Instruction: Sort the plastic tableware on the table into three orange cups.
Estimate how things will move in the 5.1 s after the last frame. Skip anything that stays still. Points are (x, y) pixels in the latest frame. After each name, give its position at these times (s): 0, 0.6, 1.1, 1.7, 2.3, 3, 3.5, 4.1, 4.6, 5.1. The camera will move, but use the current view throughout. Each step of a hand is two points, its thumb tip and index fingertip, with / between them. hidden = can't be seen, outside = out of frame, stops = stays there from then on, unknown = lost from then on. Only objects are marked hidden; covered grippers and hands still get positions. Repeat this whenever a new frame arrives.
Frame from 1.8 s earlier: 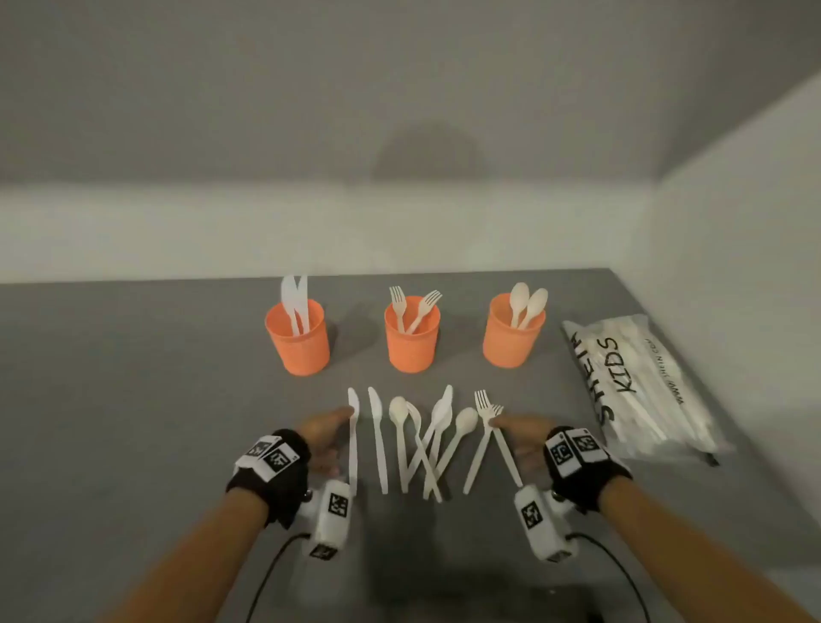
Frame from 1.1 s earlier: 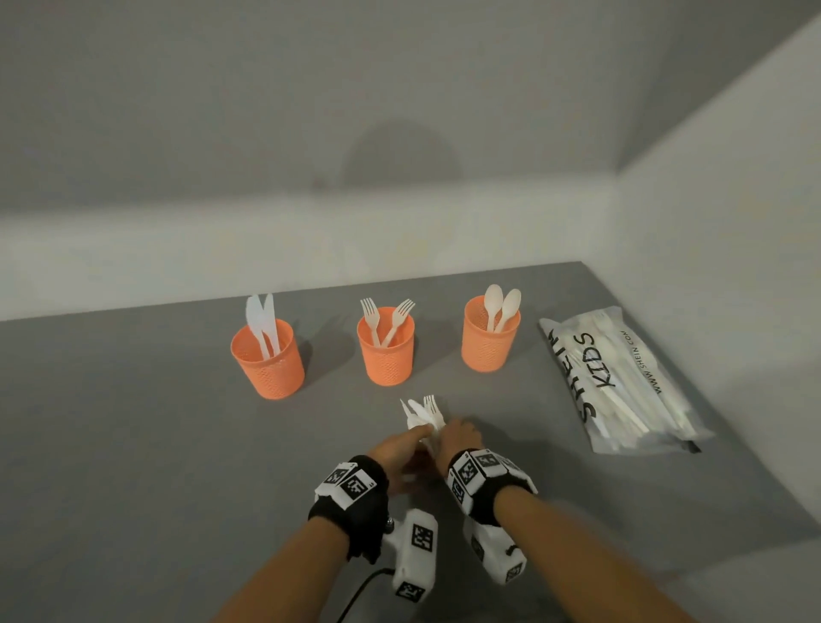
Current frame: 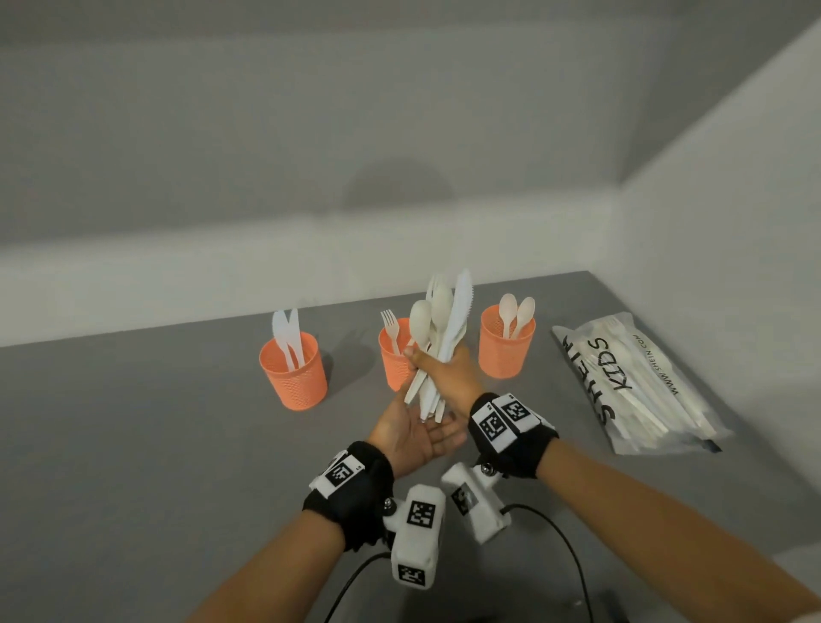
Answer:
bunch of white plastic cutlery: (439, 344) (420, 319) (409, 316) (419, 328) (419, 334) (408, 336) (409, 328) (408, 324) (412, 329) (420, 314)
white plastic knife: hidden hidden hidden hidden (348, 321) (350, 313) (268, 283) (289, 328) hidden hidden
white plastic knife: hidden hidden hidden hidden hidden (384, 328) (282, 287) (300, 332) hidden hidden
left hand: (415, 373)/(457, 399) (407, 337)/(434, 351) (415, 344)/(425, 358) (390, 317)/(389, 316) (342, 299)/(346, 300) (360, 299)/(361, 307) (274, 259)/(289, 275) (284, 293)/(276, 309) (397, 306)/(398, 328) (378, 283)/(383, 288)
right hand: (405, 349)/(411, 348) (387, 328)/(391, 319) (385, 321)/(386, 320) (388, 323)/(390, 324) (393, 334)/(399, 338) (385, 323)/(385, 330) (389, 321)/(393, 332) (387, 321)/(398, 335) (394, 326)/(390, 326) (411, 325)/(406, 320)

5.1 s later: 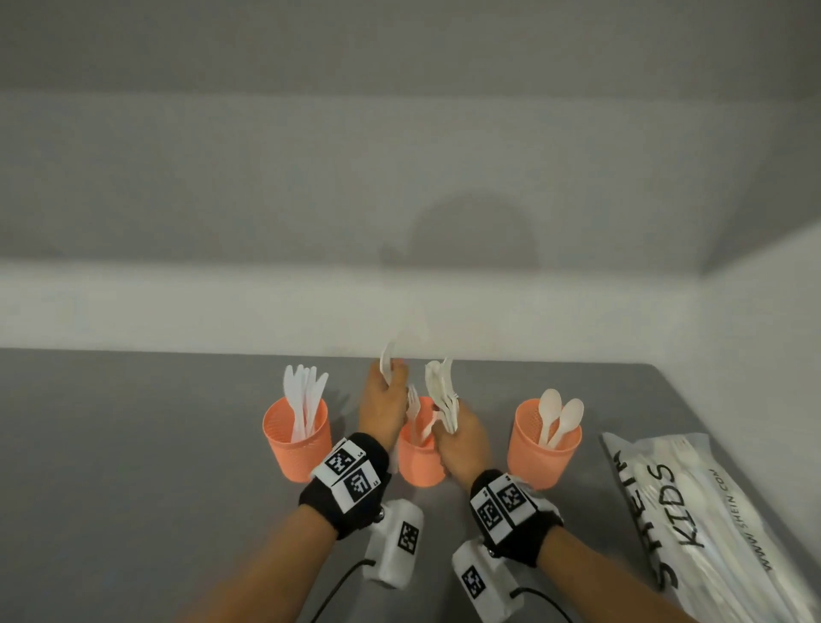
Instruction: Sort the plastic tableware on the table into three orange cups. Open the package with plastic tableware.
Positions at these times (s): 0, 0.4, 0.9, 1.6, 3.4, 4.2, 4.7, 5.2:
bunch of white plastic cutlery: (444, 401) (446, 404) (458, 398) (472, 393) hidden hidden hidden hidden
few white plastic forks: (387, 370) (409, 384) (411, 356) (424, 361) (419, 415) stops
left hand: (400, 362)/(406, 366) (423, 383)/(434, 393) (442, 352)/(437, 356) (451, 357)/(453, 365) unknown
right hand: (431, 413)/(427, 404) (435, 418)/(428, 410) (453, 409)/(448, 396) (468, 409)/(467, 401) unknown

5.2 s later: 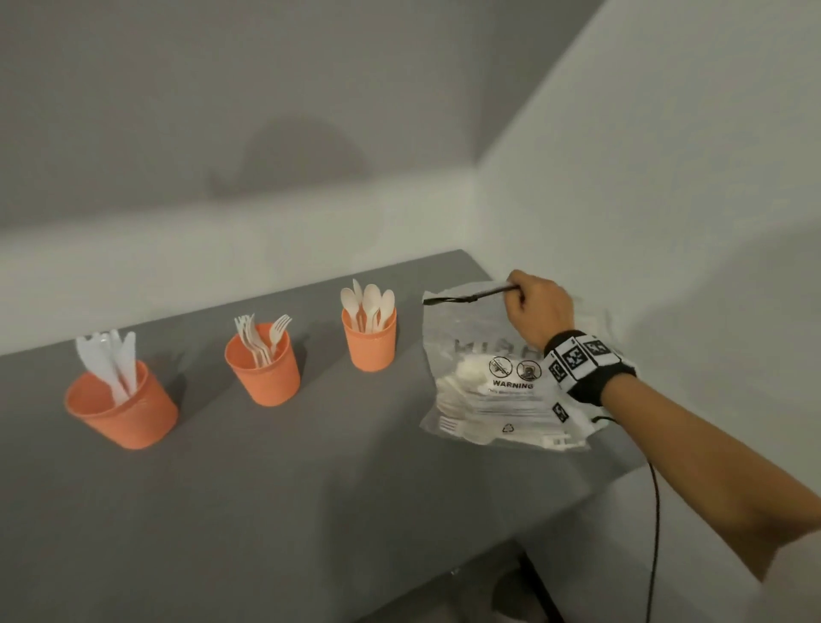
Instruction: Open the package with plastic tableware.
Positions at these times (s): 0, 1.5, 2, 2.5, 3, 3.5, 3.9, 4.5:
clear zip bag of cutlery: hidden (270, 419) (280, 410) (270, 426) (271, 431) (265, 444) (269, 451) (279, 427)

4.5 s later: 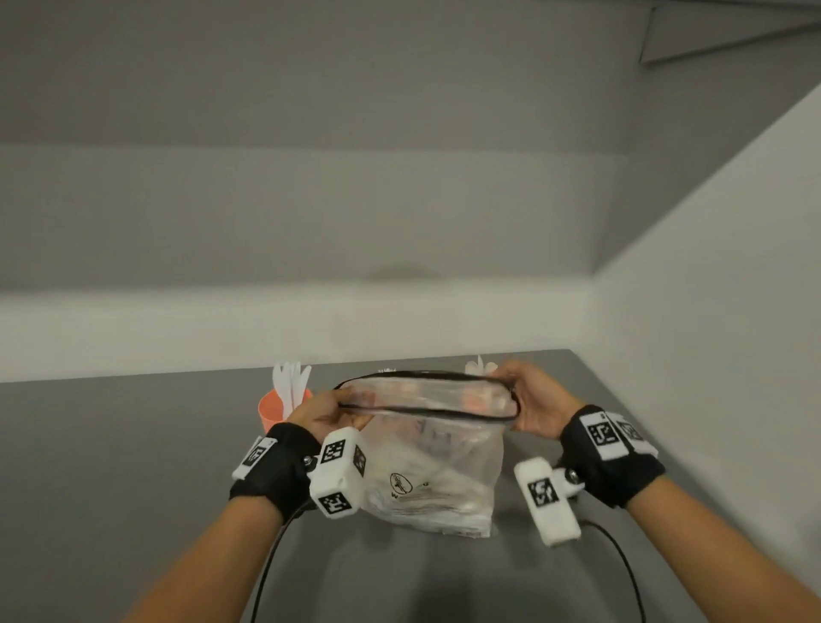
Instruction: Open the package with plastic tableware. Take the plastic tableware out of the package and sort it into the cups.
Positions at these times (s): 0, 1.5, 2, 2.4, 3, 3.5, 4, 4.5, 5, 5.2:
clear zip bag of cutlery: (430, 452) (423, 498) (433, 493) (428, 509) (422, 509) (436, 503) (444, 501) (450, 501) (465, 495) (482, 497)
handful of white plastic cutlery: hidden hidden hidden hidden hidden hidden (423, 497) (432, 487) (447, 482) (463, 481)
left hand: (366, 396)/(369, 393) (362, 457)/(372, 466) (406, 492)/(390, 459) (360, 448)/(367, 474) (386, 496)/(375, 469) (376, 509)/(389, 436) (389, 503)/(400, 432) (394, 479)/(405, 432) (410, 470)/(428, 426) (425, 465)/(443, 426)
right hand: (487, 379)/(478, 386) (455, 490)/(456, 479) (484, 451)/(473, 453) (456, 462)/(476, 466) (480, 509)/(460, 484) (487, 530)/(471, 457) (446, 528)/(437, 474) (447, 511)/(457, 483) (471, 525)/(469, 497) (485, 517)/(479, 498)

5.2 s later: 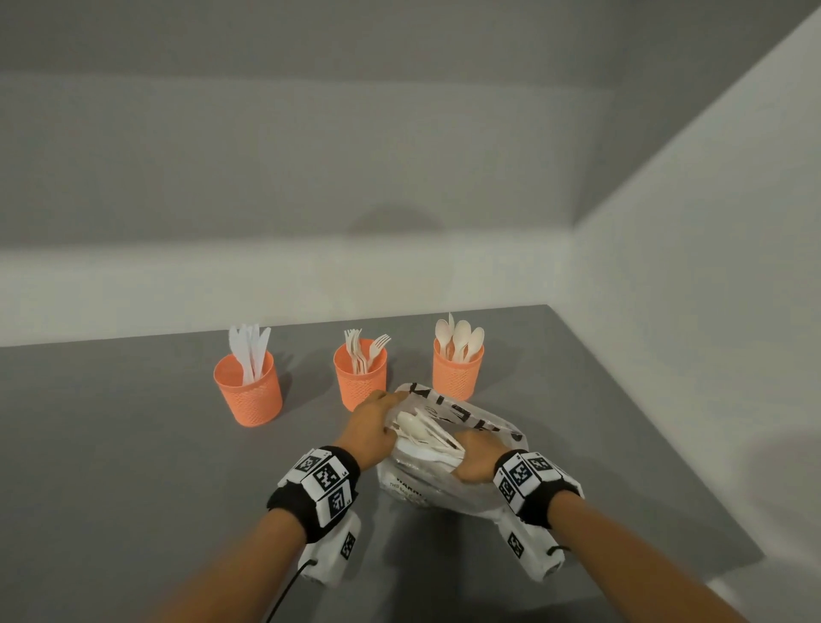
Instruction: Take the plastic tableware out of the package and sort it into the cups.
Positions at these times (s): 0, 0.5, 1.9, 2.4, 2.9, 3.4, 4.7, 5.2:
clear zip bag of cutlery: (446, 456) (520, 463) (545, 455) (538, 444) (534, 394) stops
handful of white plastic cutlery: (430, 439) (498, 429) (561, 384) (556, 376) (428, 324) (352, 335) (360, 353) (359, 353)
white plastic knife: hidden hidden hidden hidden hidden hidden (344, 339) (311, 349)
left hand: (387, 427)/(408, 387) (469, 420)/(489, 386) (500, 382)/(502, 369) (513, 372)/(508, 335) (392, 334)/(426, 350) (351, 391)/(361, 373) (322, 336)/(318, 352) (299, 325)/(308, 325)
right hand: (451, 475)/(446, 456) (499, 451)/(499, 442) (546, 398)/(552, 403) (534, 384)/(538, 374) (403, 321)/(411, 324) (326, 340)/(334, 344) (332, 352)/(335, 355) (333, 358)/(324, 355)

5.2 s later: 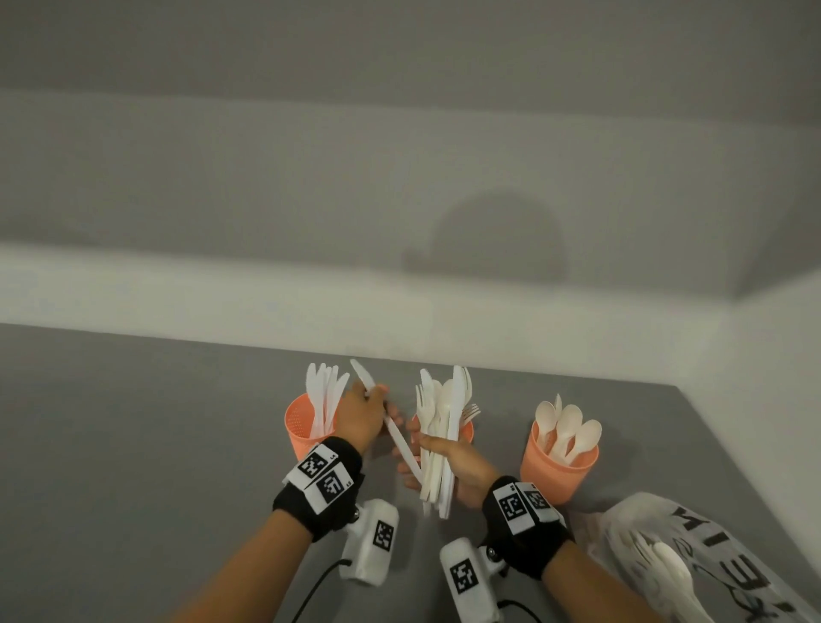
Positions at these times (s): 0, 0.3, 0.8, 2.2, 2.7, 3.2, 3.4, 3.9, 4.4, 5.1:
handful of white plastic cutlery: (441, 437) (429, 434) (434, 439) (429, 416) (425, 413) (428, 413) (426, 411) (424, 421) (425, 421) (457, 415)
white plastic knife: (387, 420) (368, 394) (383, 385) (295, 361) hidden hidden hidden hidden hidden hidden
white plastic knife: hidden hidden hidden hidden hidden (418, 400) (403, 393) (291, 350) hidden hidden
white plastic fork: hidden hidden hidden hidden hidden hidden hidden (404, 402) (410, 416) (389, 423)
left hand: (378, 387)/(389, 391) (399, 374)/(393, 385) (419, 385)/(408, 395) (302, 337)/(310, 363) (405, 368)/(398, 368) (412, 394)/(411, 395) (385, 365)/(382, 368) (286, 345)/(279, 305) (364, 386)/(365, 377) (394, 377)/(400, 379)
right hand: (410, 437)/(401, 430) (402, 437)/(392, 424) (403, 447)/(395, 434) (401, 421)/(404, 419) (404, 427)/(401, 414) (408, 425)/(410, 411) (406, 404)/(405, 416) (403, 416)/(401, 430) (411, 410)/(395, 419) (454, 429)/(449, 418)

